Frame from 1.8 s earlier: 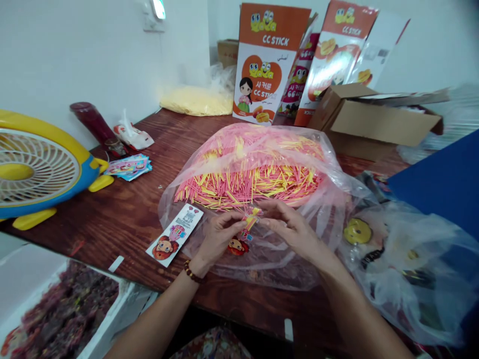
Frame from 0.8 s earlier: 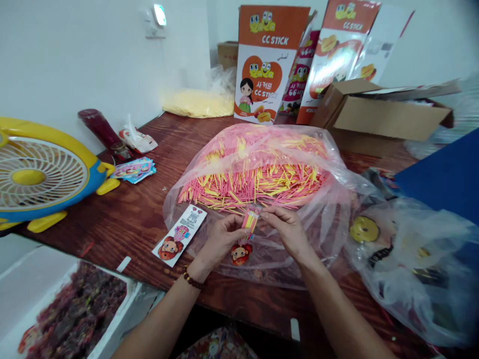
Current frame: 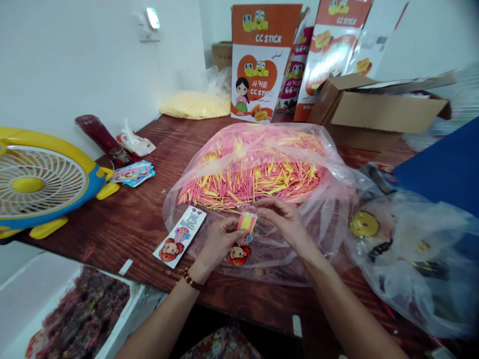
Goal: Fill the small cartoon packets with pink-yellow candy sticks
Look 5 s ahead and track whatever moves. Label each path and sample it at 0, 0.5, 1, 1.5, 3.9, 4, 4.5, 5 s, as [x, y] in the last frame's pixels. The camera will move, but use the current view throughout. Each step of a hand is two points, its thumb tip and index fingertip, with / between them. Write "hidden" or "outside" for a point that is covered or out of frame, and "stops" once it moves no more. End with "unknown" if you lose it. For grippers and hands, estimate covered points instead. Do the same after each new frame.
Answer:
small cartoon packet: [242, 240] [238, 248] [242, 257] [236, 252] [232, 241] stops
left hand: [249, 232]/[249, 227] [250, 235]/[250, 232] [251, 240]/[254, 237] [242, 240]/[241, 233] [185, 215]/[185, 218] [185, 215]/[186, 217] [179, 216]/[181, 213] [182, 216]/[183, 213]
right hand: [259, 209]/[256, 207] [254, 213]/[256, 220] [257, 221]/[257, 223] [288, 185]/[290, 188] [270, 193]/[269, 192] [268, 197]/[266, 195] [274, 192]/[269, 192] [261, 202]/[258, 201]

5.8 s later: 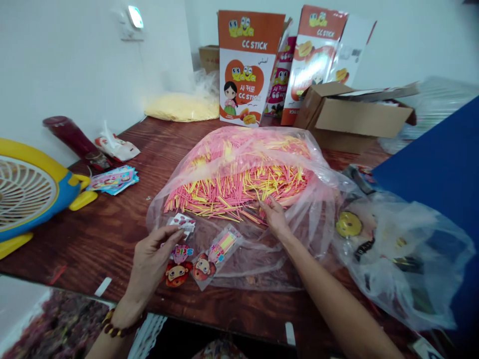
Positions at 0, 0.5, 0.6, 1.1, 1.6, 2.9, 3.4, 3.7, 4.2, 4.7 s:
small cartoon packet: [180, 252] [184, 254] [185, 256] [206, 270] [200, 274] [219, 268] [215, 266] [222, 264] [224, 260] [225, 246]
bunch of pink-yellow candy sticks: [262, 200] [263, 205] [264, 206] [269, 206] hidden [243, 223] [247, 219] [262, 214] [243, 228] [234, 229]
left hand: [183, 235]/[183, 230] [189, 237]/[189, 233] [191, 237]/[190, 233] [208, 240]/[205, 239] [210, 245]/[207, 243] [234, 243]/[230, 250] [226, 245]/[226, 256] [230, 245]/[229, 258] [230, 240]/[233, 244] [228, 229]/[232, 229]

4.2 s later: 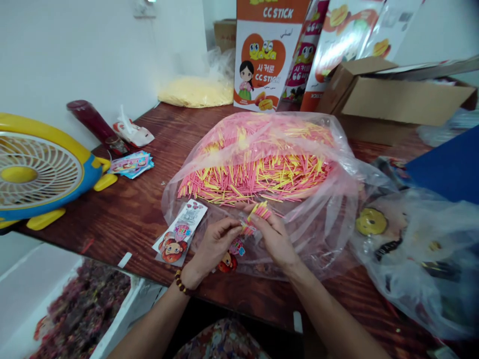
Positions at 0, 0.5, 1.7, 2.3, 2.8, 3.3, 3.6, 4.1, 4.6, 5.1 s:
small cartoon packet: [235, 246] [238, 233] [228, 237] [225, 236] [227, 238] [228, 240] [228, 238] [227, 237] [223, 237] [216, 235]
bunch of pink-yellow candy sticks: [257, 216] [248, 217] [237, 218] [230, 220] [233, 227] [234, 228] [234, 225] [232, 223] [229, 220] [226, 219]
few pink candy sticks: hidden hidden hidden hidden hidden hidden hidden [243, 202] [272, 193] hidden
left hand: [242, 228]/[244, 232] [241, 216]/[245, 217] [241, 227]/[236, 230] [236, 235]/[233, 228] [236, 240]/[235, 235] [236, 241]/[235, 236] [238, 241]/[235, 233] [236, 237]/[236, 227] [232, 231]/[230, 229] [225, 229]/[226, 224]
right hand: [253, 214]/[247, 206] [260, 216]/[254, 207] [245, 212]/[246, 207] [237, 220]/[242, 220] [245, 206]/[253, 218] [250, 216]/[249, 222] [247, 206]/[248, 211] [247, 197]/[247, 198] [271, 176]/[272, 179] [235, 213]/[243, 220]

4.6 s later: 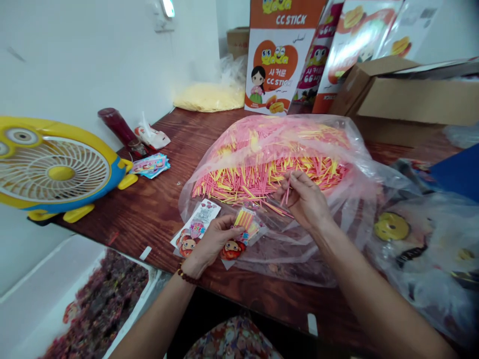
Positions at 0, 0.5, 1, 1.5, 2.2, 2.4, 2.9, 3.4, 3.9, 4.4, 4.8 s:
small cartoon packet: [195, 228] [195, 228] [195, 228] [203, 216] [203, 219] [204, 222] [200, 228] [195, 230] [216, 233] [213, 237] [211, 236]
bunch of pink-yellow candy sticks: [244, 219] [240, 219] [247, 231] hidden hidden hidden hidden hidden hidden hidden hidden
left hand: [248, 230]/[245, 228] [239, 228]/[240, 224] [236, 239]/[240, 226] [203, 218]/[203, 209] [201, 217]/[195, 207] [199, 214]/[196, 206] [194, 213]/[194, 211] [191, 210]/[189, 208] [213, 213]/[206, 210] [216, 219]/[210, 216] [215, 220]/[209, 219]
right hand: [287, 177]/[287, 180] [249, 213]/[256, 220] [262, 199]/[263, 206] [247, 199]/[247, 193] [263, 186]/[264, 192] [269, 186]/[274, 191] [281, 190]/[281, 191] unknown

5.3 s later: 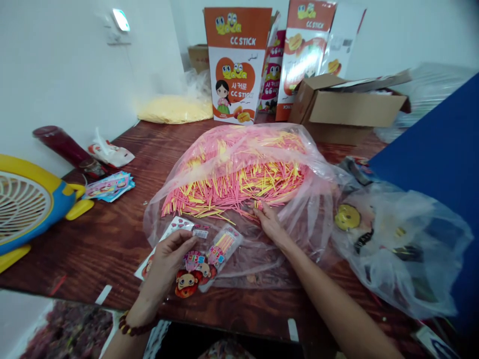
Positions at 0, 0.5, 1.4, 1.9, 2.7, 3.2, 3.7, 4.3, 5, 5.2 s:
small cartoon packet: [192, 263] [212, 262] [210, 260] [209, 260] [206, 256] [213, 260] [204, 273] [211, 263] [219, 253] [219, 253]
small cartoon packet: [165, 245] [165, 245] [165, 245] [165, 245] [165, 245] [165, 245] [165, 245] [165, 245] [172, 242] [177, 238]
bunch of pink-yellow candy sticks: [257, 207] [243, 214] [237, 210] [224, 230] [208, 243] [210, 239] [204, 256] [216, 249] hidden hidden
left hand: [198, 239]/[195, 239] [221, 240]/[217, 246] [216, 245]/[216, 254] [215, 240]/[216, 241] [203, 227]/[205, 225] [213, 248]/[213, 233] [212, 271]/[208, 271] [193, 274]/[193, 255] [166, 261]/[167, 251] [171, 243]/[161, 242]
right hand: [253, 207]/[253, 206] [236, 220]/[236, 224] [235, 205]/[232, 203] [220, 225]/[214, 213] [218, 239]/[216, 241] [221, 227]/[223, 229] [209, 258]/[219, 256] [221, 253]/[231, 254] [251, 240]/[247, 234] [250, 248]/[246, 242]

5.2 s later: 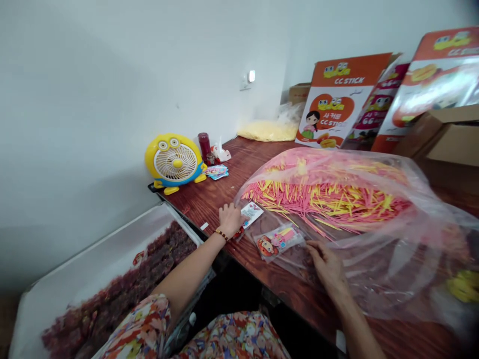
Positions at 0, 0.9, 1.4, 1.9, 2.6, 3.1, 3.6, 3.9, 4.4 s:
small cartoon packet: [249, 215] [252, 247] [262, 261] [271, 254] [285, 267] [285, 268] [285, 276] [286, 278] [282, 257]
bunch of pink-yellow candy sticks: hidden hidden hidden hidden hidden hidden [336, 202] [328, 214] [326, 219]
left hand: [247, 214]/[240, 212] [266, 236]/[261, 236] [278, 248]/[274, 254] [287, 245]/[280, 254] [293, 257]/[291, 269] [291, 256]/[294, 268] [291, 262]/[292, 274] [294, 265]/[292, 276] [290, 244]/[289, 251]
right hand: [310, 246]/[306, 243] [275, 226]/[274, 230] [287, 242]/[294, 252] [294, 240]/[299, 250] [343, 208]/[342, 210] [344, 209]/[338, 208] [327, 204]/[324, 207] [324, 215]/[322, 214] [322, 218]/[320, 220]

